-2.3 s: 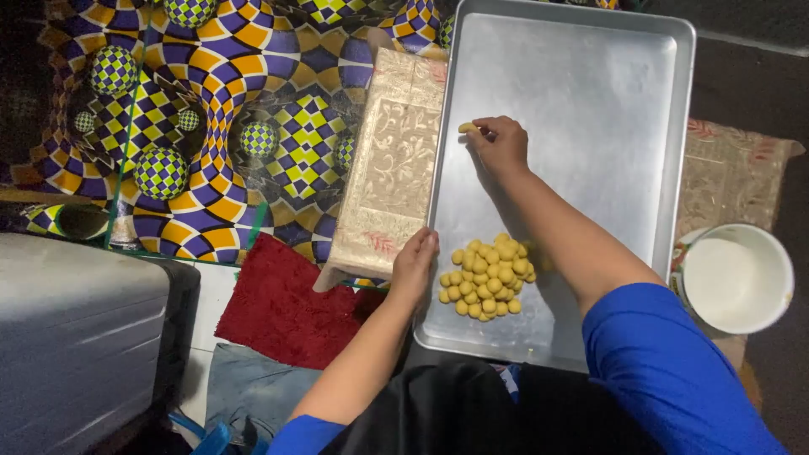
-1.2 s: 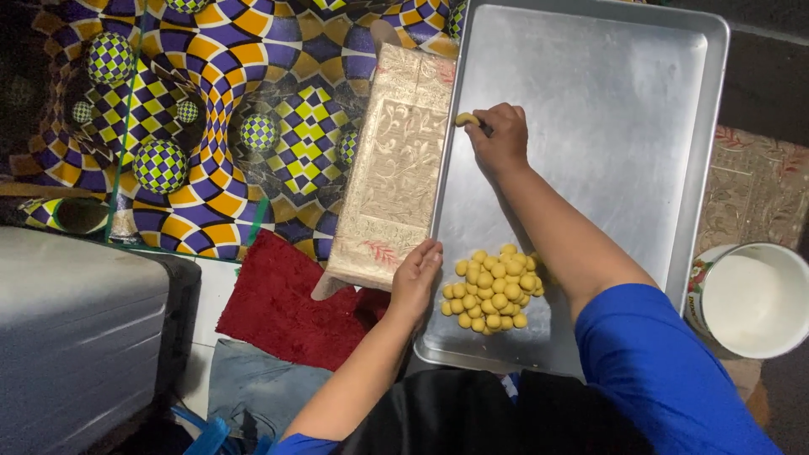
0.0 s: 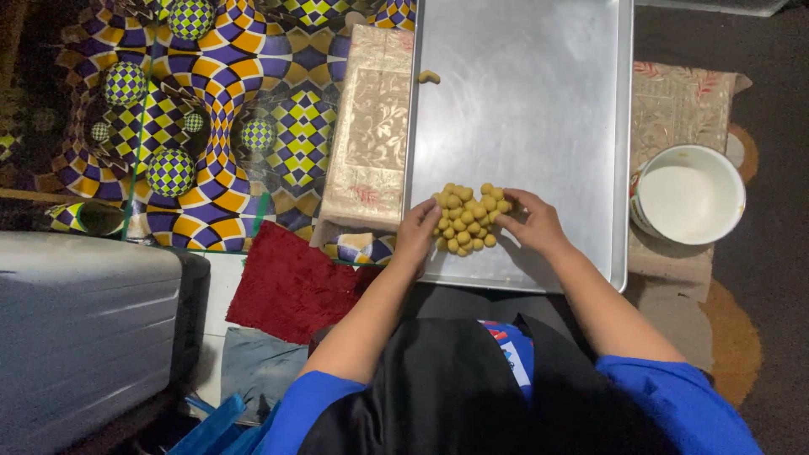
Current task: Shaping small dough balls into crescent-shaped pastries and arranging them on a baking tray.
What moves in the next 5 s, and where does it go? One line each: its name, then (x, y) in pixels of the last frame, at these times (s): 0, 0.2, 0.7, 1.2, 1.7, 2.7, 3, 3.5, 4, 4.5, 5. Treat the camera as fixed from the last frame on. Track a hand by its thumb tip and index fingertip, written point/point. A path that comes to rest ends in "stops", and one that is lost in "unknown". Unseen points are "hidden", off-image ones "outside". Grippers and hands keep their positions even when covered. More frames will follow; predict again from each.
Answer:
left hand: (439, 204)/(432, 200) (445, 211)/(440, 205) (449, 212)/(446, 208) (451, 195)/(490, 204) (437, 201)/(503, 212) (448, 241)/(451, 199) (407, 207)/(450, 211) (386, 228)/(422, 204) (385, 197)/(462, 199) (395, 203)/(459, 199) (392, 253)/(428, 191)
right hand: (496, 218)/(506, 190) (498, 221)/(508, 200) (489, 209)/(495, 188) (454, 255)/(459, 239) (449, 251)/(471, 192) (403, 301)/(407, 228) (419, 255)/(421, 185) (403, 281)/(411, 215) (415, 238)/(431, 183) (412, 235)/(423, 179) (402, 262)/(414, 193)

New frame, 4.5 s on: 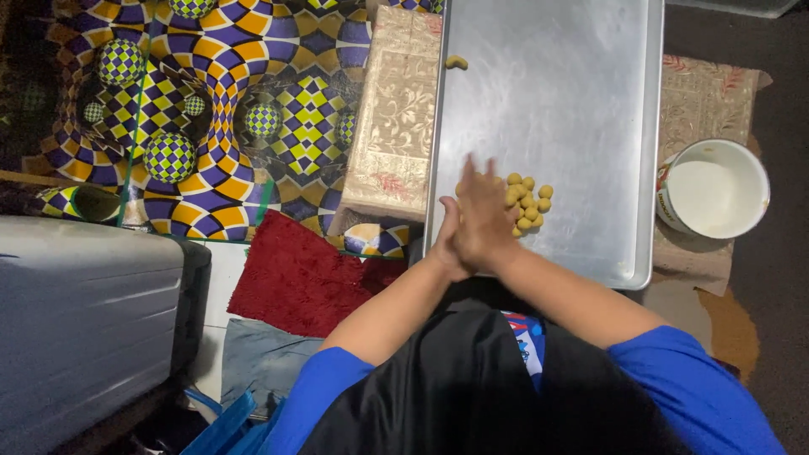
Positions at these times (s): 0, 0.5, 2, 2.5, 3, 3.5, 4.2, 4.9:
left hand: (435, 190)/(498, 188) (428, 241)/(464, 180) (419, 191)/(487, 191) (419, 246)/(439, 200) (409, 190)/(476, 181) (422, 202)/(480, 181) (419, 202)/(463, 182) (414, 190)/(484, 186)
right hand: (448, 224)/(463, 167) (437, 251)/(452, 182) (433, 244)/(439, 189) (440, 236)/(459, 181) (455, 235)/(468, 175) (462, 210)/(481, 150) (449, 194)/(484, 151) (449, 222)/(465, 161)

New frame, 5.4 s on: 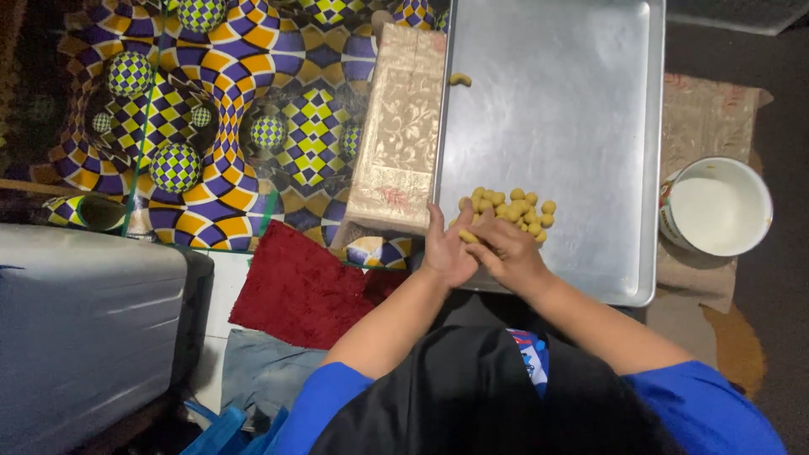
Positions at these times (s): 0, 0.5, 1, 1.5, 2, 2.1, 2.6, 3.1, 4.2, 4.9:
yellow dough piece: (468, 236) (470, 235) (474, 125) (453, 99) stops
left hand: (425, 206)/(467, 198) (461, 199)/(466, 190) (440, 188)/(442, 189) (439, 188)/(446, 189) (441, 192)/(450, 192) (440, 191)/(451, 192) (441, 190)/(452, 192) (429, 183)/(438, 187) (434, 189)/(424, 186) (448, 193)/(457, 191)
right hand: (464, 245)/(465, 227) (465, 236)/(466, 232) (475, 124)/(477, 115) (456, 100)/(459, 88) (460, 101)/(464, 92) (460, 100)/(464, 91) (459, 97)/(463, 88) (546, 155)/(551, 146) (625, 258)/(636, 240) (556, 225)/(563, 211)

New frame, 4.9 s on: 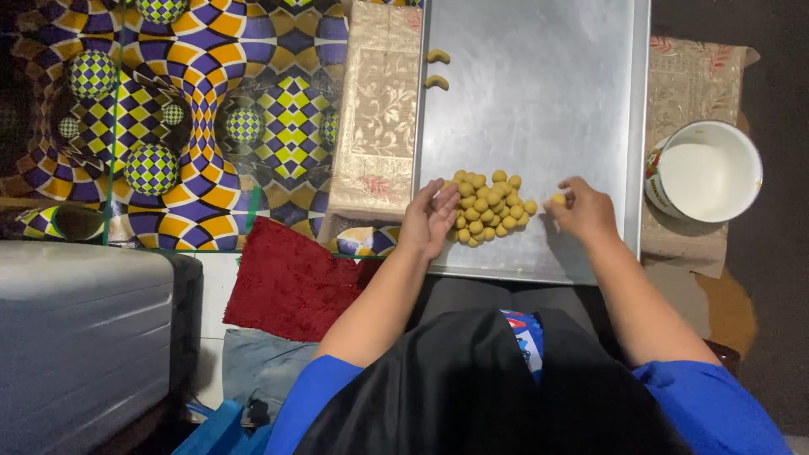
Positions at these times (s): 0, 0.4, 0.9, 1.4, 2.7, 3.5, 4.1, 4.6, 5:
yellow dough piece: (557, 201) (452, 228) hidden hidden hidden hidden hidden hidden hidden
left hand: (433, 184)/(443, 180) (424, 183)/(465, 182) (406, 209)/(456, 183) (411, 233)/(428, 190) (395, 198)/(441, 171) (408, 240)/(434, 184) (400, 193)/(469, 192) (405, 192)/(470, 183) (412, 210)/(458, 188)
right hand: (547, 209)/(553, 194) (427, 238)/(427, 197) (430, 209)/(435, 157) (425, 246)/(426, 179) (413, 266)/(421, 196) (423, 240)/(434, 184) (424, 228)/(437, 172) (417, 246)/(417, 187) (432, 225)/(433, 166)

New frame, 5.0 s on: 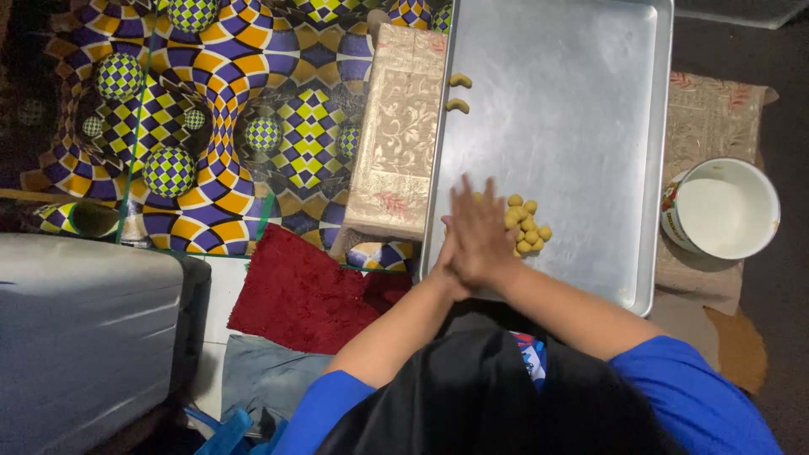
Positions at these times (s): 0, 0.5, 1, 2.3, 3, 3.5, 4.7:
left hand: (436, 224)/(482, 205) (420, 257)/(428, 199) (421, 203)/(478, 196) (440, 274)/(433, 216) (426, 212)/(492, 205) (430, 213)/(481, 197) (419, 218)/(465, 188)
right hand: (453, 240)/(459, 182) (439, 271)/(450, 203) (439, 282)/(442, 212) (453, 240)/(467, 184) (460, 232)/(479, 179) (461, 224)/(482, 173) (463, 232)/(491, 164)

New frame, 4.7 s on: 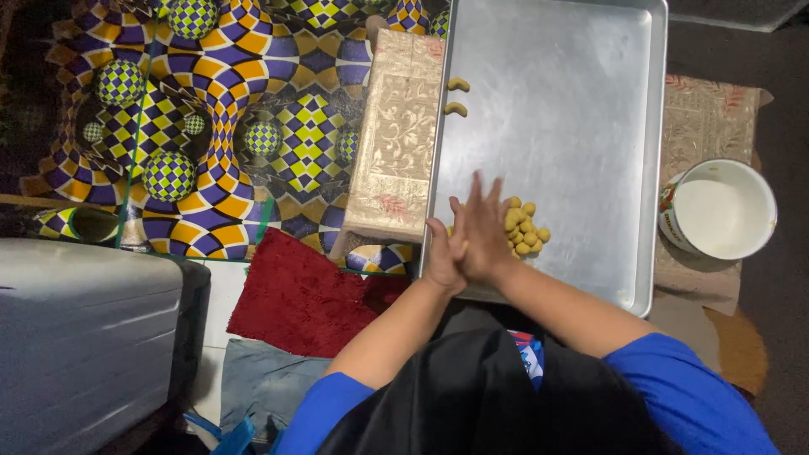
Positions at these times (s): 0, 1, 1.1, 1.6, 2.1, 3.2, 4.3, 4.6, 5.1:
yellow dough piece: hidden (459, 236) (458, 237) (473, 236) (474, 186) (451, 126) stops
left hand: (418, 217)/(464, 186) (401, 210)/(456, 195) (407, 209)/(453, 202) (464, 211)/(461, 191) (433, 198)/(436, 191) (445, 205)/(452, 200) stops
right hand: (462, 229)/(489, 162) (461, 245)/(463, 219) (454, 253)/(456, 230) (468, 243)/(470, 234) (475, 189)/(476, 177) (457, 134)/(459, 122) (466, 173)/(470, 160) (452, 145)/(459, 122) (447, 131)/(448, 123)

